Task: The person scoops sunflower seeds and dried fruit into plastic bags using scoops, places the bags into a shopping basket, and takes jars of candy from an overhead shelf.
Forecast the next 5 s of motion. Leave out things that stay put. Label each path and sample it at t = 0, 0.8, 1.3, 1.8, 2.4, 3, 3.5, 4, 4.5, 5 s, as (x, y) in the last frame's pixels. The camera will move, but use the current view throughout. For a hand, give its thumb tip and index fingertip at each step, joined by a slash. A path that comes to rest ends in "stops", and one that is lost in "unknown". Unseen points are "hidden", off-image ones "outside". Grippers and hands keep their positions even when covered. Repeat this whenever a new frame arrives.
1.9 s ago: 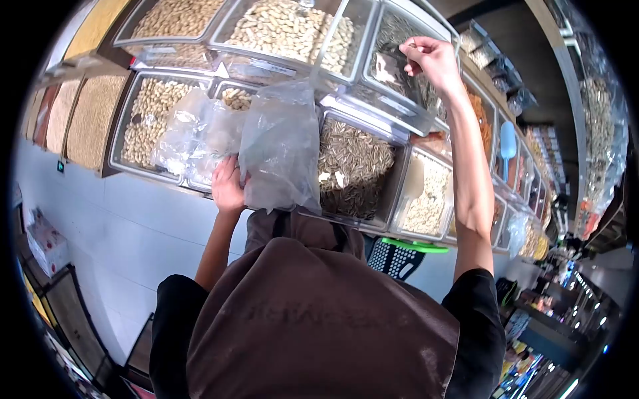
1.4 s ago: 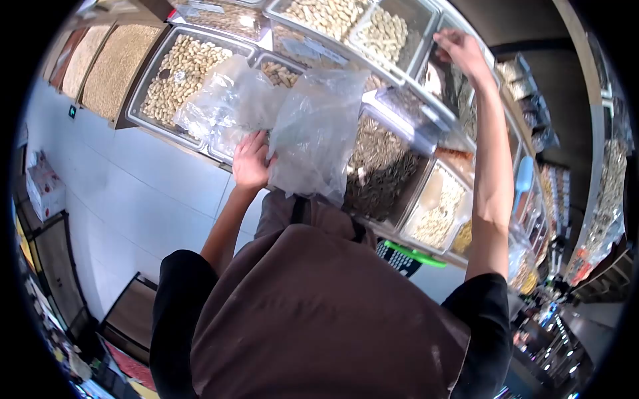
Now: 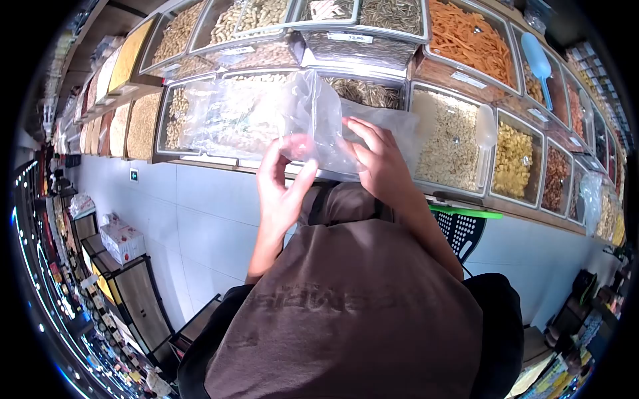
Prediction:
translucent plastic bag: (324, 125) (243, 110) (252, 119) (251, 133) (258, 127) (263, 116) (294, 112) (333, 116) (308, 118) (329, 111)
translucent white plastic scoop: (423, 120) (422, 117) (383, 114) (354, 110) (354, 116) (357, 123) (376, 142) (325, 95) (353, 119) (347, 117)
left hand: (306, 161)/(299, 133) (295, 112)/(288, 119) (286, 117)/(282, 121) (298, 124)/(293, 116) (283, 133)/(280, 137) (263, 112)/(259, 110) (328, 111)/(330, 114) (349, 108)/(362, 108) (259, 97)/(274, 87) (301, 88)/(315, 83)
right hand: (362, 160)/(342, 138) (414, 146)/(428, 145) (396, 142)/(404, 133) (359, 119)/(363, 135) (362, 118)/(371, 139) (369, 129)/(376, 148) (397, 146)/(408, 164) (327, 130)/(332, 132) (389, 147)/(395, 148) (372, 145)/(375, 142)

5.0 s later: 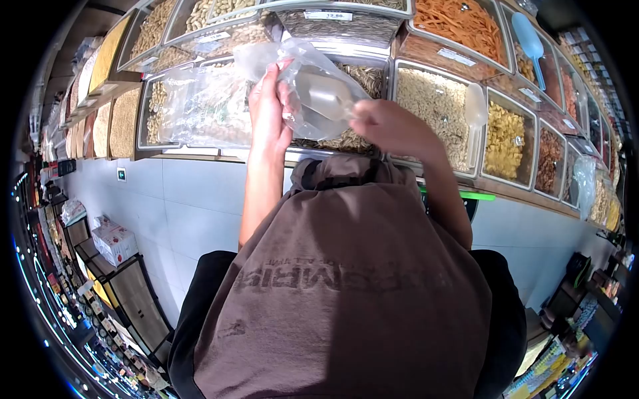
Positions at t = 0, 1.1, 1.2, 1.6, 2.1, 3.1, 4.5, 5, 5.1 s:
translucent plastic bag: (305, 90) (237, 105) (239, 107) (249, 104) (307, 104) (301, 101) (214, 103) (223, 97) (223, 97)
translucent white plastic scoop: (326, 96) (353, 95) (353, 95) (353, 95) (353, 95) (353, 95) (348, 92) (344, 107) (347, 117)
left hand: (273, 67)/(289, 62) (177, 125)/(181, 113) (179, 125)/(184, 113) (188, 110)/(195, 102) (256, 87)/(269, 79) (239, 81)/(255, 69) (152, 100)/(158, 97) (159, 89)/(169, 77) (158, 90)/(170, 76)
right hand: (352, 123)/(356, 121) (425, 119)/(428, 116) (452, 130)/(459, 125) (450, 143)/(453, 135) (437, 109)/(446, 104) (428, 136)/(435, 134) (350, 125)/(361, 121) (358, 126)/(369, 125) (360, 129)/(371, 128)

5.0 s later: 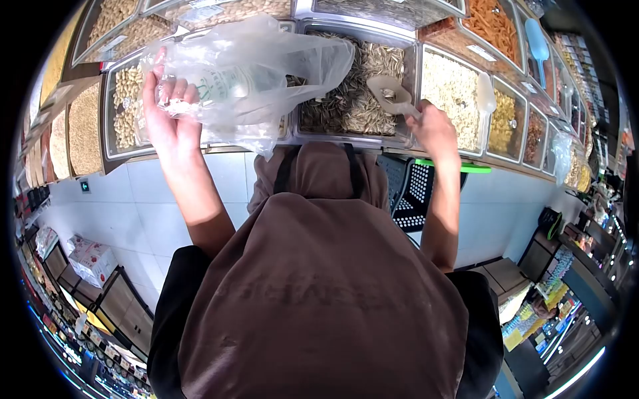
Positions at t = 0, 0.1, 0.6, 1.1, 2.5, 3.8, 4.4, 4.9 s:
translucent plastic bag: (255, 80) (256, 80) (278, 79) (289, 75) (241, 66) (284, 74) (296, 68) (261, 93)
translucent white plastic scoop: (391, 96) (389, 106) (368, 87) (406, 110) (351, 42) (385, 96) (434, 81) (307, 67)
left hand: (151, 74)/(165, 53) (150, 75)/(166, 52) (161, 68)/(180, 42) (196, 45)/(207, 16) (175, 64)/(175, 26) (236, 70)/outside (249, 84)/outside (249, 93)/(218, 2)
right hand: (410, 119)/(417, 117) (407, 120)/(415, 118) (380, 101)/(388, 102) (417, 138)/(423, 131) (445, 96)/(455, 65) (392, 118)/(402, 115) (460, 135)/(466, 123) (383, 97)/(399, 84)

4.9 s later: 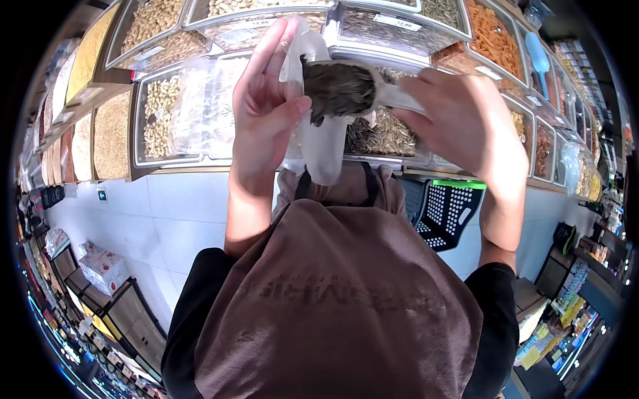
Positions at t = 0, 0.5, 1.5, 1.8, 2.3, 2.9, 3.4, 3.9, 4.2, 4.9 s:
translucent plastic bag: (319, 105) (288, 87) (260, 93) (265, 91) (255, 97) (265, 100) (271, 95) (300, 97) (305, 92) (307, 108)
translucent white plastic scoop: (351, 88) (314, 75) (342, 49) (365, 87) (292, 85) (300, 48) (350, 34) (405, 120) (391, 108) (415, 109)
left hand: (312, 103)/(283, 26) (251, 78)/(242, 29) (203, 94)/(196, 53) (210, 88)/(202, 46) (203, 108)/(189, 66) (249, 132)/(222, 67) (268, 122)/(256, 95) (337, 133)/(343, 102) (365, 156)/(385, 127) (321, 54)/(313, 52)
right hand: (412, 112)/(424, 102) (331, 100)/(333, 93) (387, 83)/(400, 72) (400, 133)/(411, 131) (329, 114)/(350, 112) (302, 97)/(311, 97) (339, 92)/(343, 96) (413, 129)/(420, 137) (390, 111)/(391, 124) (437, 132)/(431, 147)

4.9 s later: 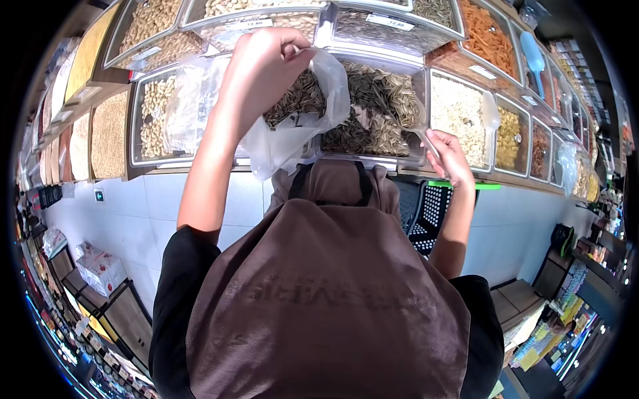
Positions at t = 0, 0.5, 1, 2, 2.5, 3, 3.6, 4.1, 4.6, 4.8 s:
translucent plastic bag: (298, 105) (292, 102) (275, 94) (292, 91) (292, 91) (288, 117) (272, 103) (285, 106) (306, 95) (341, 94)
translucent white plastic scoop: (407, 108) (347, 86) (309, 74) (383, 113) (400, 112) (355, 117) (311, 81) (474, 112) (450, 106) (447, 111)
left hand: (310, 51)/(303, 50) (327, 34)/(319, 39) (285, 26)/(281, 34) (314, 139)/(320, 111) (268, 91)/(239, 69) (270, 74)/(271, 78) (246, 60)/(254, 64) (220, 63)/(232, 58) (236, 29)/(253, 26) (274, 7)/(295, 6)
right hand: (430, 130)/(424, 146) (408, 107)/(414, 130) (330, 93)/(351, 87) (392, 112)/(391, 125) (422, 131)/(418, 144) (414, 131)/(407, 145) (337, 104)/(345, 93) (473, 142)/(479, 141) (441, 135)/(464, 134) (360, 139)/(400, 105)

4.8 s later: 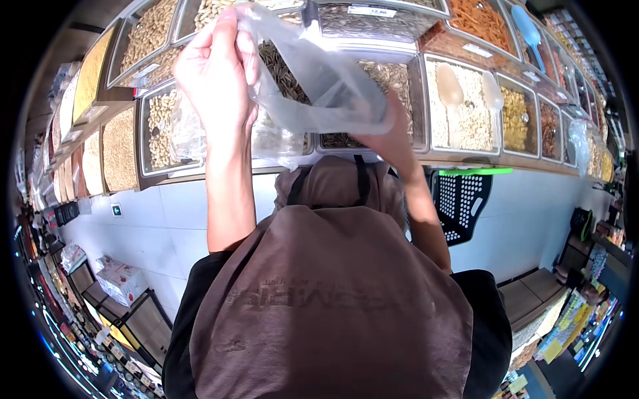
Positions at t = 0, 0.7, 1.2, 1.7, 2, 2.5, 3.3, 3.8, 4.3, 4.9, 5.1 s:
translucent plastic bag: (305, 80) (479, 214) (476, 284) (476, 273) (479, 239) (425, 218) (481, 219) stops
black shopping basket with green handle: (457, 204) (457, 204) (457, 204) (457, 204) (457, 204) (457, 204) (478, 210) (493, 224) (506, 246) (523, 237) (530, 229)
left hand: (232, 15)/(252, 9) (517, 250)/(521, 238) (454, 289)/(451, 287) (462, 260)/(461, 260) (467, 228)/(471, 221) (412, 207)/(412, 204) (501, 189)/(502, 188) (496, 205)/(497, 203) (496, 253)/(494, 248) (503, 263)/(508, 256) (512, 257)/(514, 252)
right hand: (354, 129)/(390, 90) (416, 206)/(424, 184) (456, 298)/(462, 292) (472, 278)/(468, 277) (471, 253)/(469, 251) (415, 231)/(414, 229) (429, 238)/(427, 239) (461, 220)/(462, 215) (482, 245)/(478, 243) (501, 260)/(500, 258) (510, 256)/(509, 256)

